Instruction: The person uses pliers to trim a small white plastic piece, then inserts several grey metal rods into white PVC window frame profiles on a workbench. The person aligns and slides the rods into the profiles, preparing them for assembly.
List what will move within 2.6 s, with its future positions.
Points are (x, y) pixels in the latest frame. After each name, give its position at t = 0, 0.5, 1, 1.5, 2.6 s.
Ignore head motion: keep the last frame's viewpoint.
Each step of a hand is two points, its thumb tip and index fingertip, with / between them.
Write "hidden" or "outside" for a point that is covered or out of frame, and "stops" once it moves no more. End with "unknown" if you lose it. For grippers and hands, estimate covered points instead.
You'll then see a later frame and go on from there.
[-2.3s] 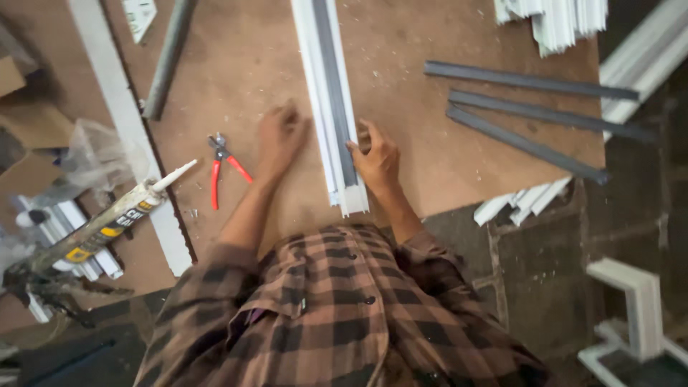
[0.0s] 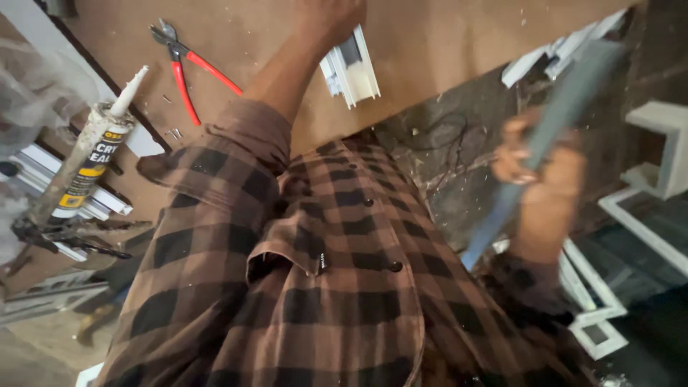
white PVC window profile: (358, 70) (358, 70) (358, 70) (360, 44) (397, 46)
grey metal rod: (541, 140) (404, 203) (382, 168) (379, 164) (375, 122)
right hand: (549, 149)/(529, 136) (425, 145)/(393, 160) (364, 114)/(357, 132) (362, 105)/(357, 129) (369, 100)/(360, 102)

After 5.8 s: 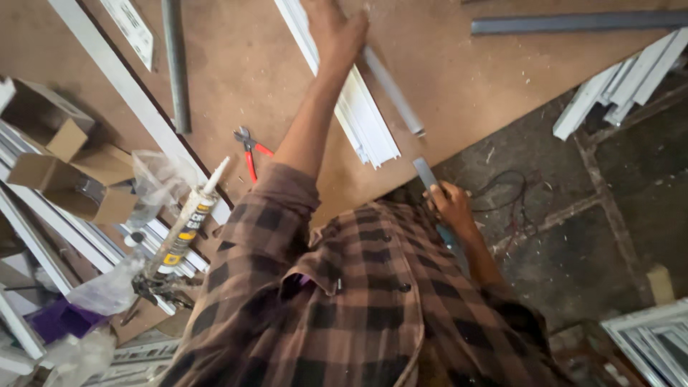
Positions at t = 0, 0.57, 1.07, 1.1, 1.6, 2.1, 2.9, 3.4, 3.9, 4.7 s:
white PVC window profile: (349, 91) (349, 91) (309, 20) (304, 21) (349, 137) (353, 127) (368, 115) (388, 120) (392, 118) (401, 120)
grey metal rod: (443, 210) (452, 192) (433, 200) (429, 198) (398, 188) (406, 189) (404, 186) (400, 182) (399, 182) (398, 190)
grey metal rod: (365, 52) outside outside outside outside outside outside hidden hidden hidden
left hand: (358, 6)/outside outside (377, 94)/(373, 87) (378, 93)/(374, 87) (378, 87)/(375, 79) (379, 90)/(375, 84) (376, 92)/(372, 83) (372, 91)/(372, 76) (370, 92)/(370, 80) (367, 92)/(366, 75)
right hand: (430, 182)/(425, 192) (447, 184)/(438, 193) (422, 186)/(422, 197) (419, 188)/(419, 198) (396, 183)/(392, 195) (403, 183)/(399, 193) (402, 181)/(398, 191) (399, 179)/(400, 188) (397, 178)/(397, 186) (399, 187)/(397, 196)

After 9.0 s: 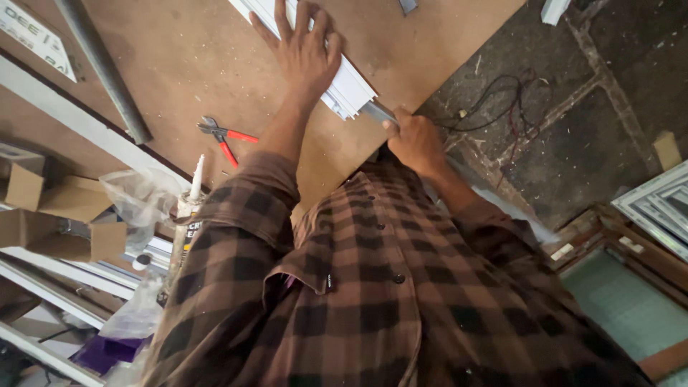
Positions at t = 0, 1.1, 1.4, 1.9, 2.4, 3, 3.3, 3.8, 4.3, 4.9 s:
white PVC window profile: (342, 73) outside outside outside outside (276, 0) (283, 3) (294, 5) (297, 10) (304, 14)
grey metal rod: (391, 120) (449, 142) (436, 148) (436, 141) (413, 132) (425, 150) (429, 150) (424, 153) (435, 153) (428, 155)
left hand: (333, 33)/(325, 26) outside outside outside outside (249, 11)/outside (253, 11)/outside (269, 13)/outside (271, 11)/outside (279, 12)/outside
right hand: (387, 122)/(398, 123) (339, 116)/(351, 107) (354, 120)/(360, 118) (389, 112)/(392, 103) (379, 103)/(375, 94) (397, 116)/(395, 137) (401, 106)/(397, 128) (392, 110)/(391, 132) (402, 107)/(401, 130) (396, 112)/(397, 135)

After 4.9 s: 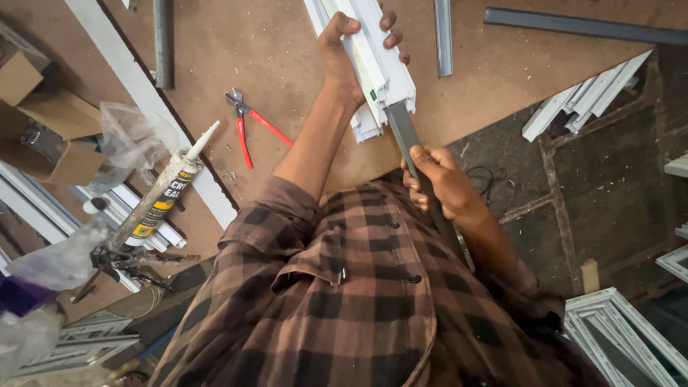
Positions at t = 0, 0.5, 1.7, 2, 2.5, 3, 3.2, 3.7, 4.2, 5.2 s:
white PVC window profile: (371, 38) (371, 42) (371, 45) (370, 46) (372, 59) (365, 66) (372, 64) (372, 67) (371, 70) (373, 40)
left hand: (353, 27)/(377, 10) (350, 27)/(373, 15) (355, 26)/(377, 23) (354, 31)/(374, 21) (365, 50)/(379, 36) (362, 44)/(368, 40) (365, 40)/(366, 44) (368, 46)/(370, 46) (368, 47)/(371, 49) (369, 7)/(370, 21)
right hand: (414, 147)/(406, 168) (419, 151)/(411, 171) (419, 151)/(412, 171) (416, 151)/(410, 173) (413, 156)/(409, 178) (408, 149)/(404, 170) (406, 135)/(401, 157) (407, 134)/(402, 157) (407, 135)/(401, 157) (410, 142)/(405, 164)

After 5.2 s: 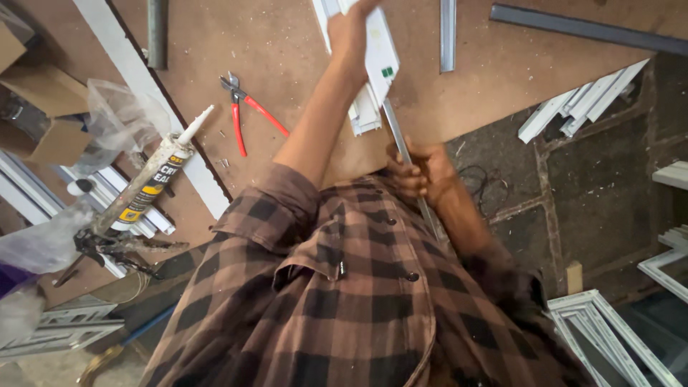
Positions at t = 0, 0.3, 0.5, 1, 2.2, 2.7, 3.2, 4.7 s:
white PVC window profile: (376, 30) (377, 19) (377, 17) (364, 1) (361, 3) (365, 5) (348, 14) (343, 28)
grey metal rod: (415, 181) (422, 178) (427, 150) (400, 146) (402, 148) (411, 143) (392, 122) (387, 129)
left hand: outside/(374, 10) outside outside (389, 3)/(348, 4) (389, 15)/(349, 12) (396, 14)/(356, 16) (381, 27)/(339, 27) (374, 45)/(333, 45)
right hand: (408, 138)/(402, 160) (414, 153)/(409, 170) (415, 134)/(417, 136) (396, 129)/(396, 137) (398, 129)/(394, 148) (406, 123)/(399, 140) (390, 115)/(388, 132) (386, 125)/(387, 136)

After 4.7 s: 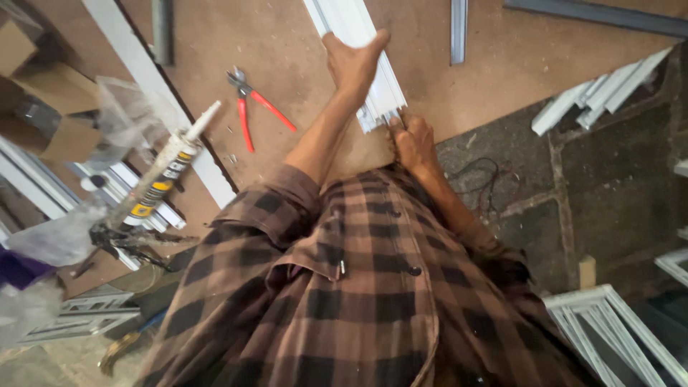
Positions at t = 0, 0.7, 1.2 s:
white PVC window profile: (350, 19) outside outside
right hand: (395, 119)/(395, 130) (389, 105)/(387, 125) (387, 109)/(385, 126)

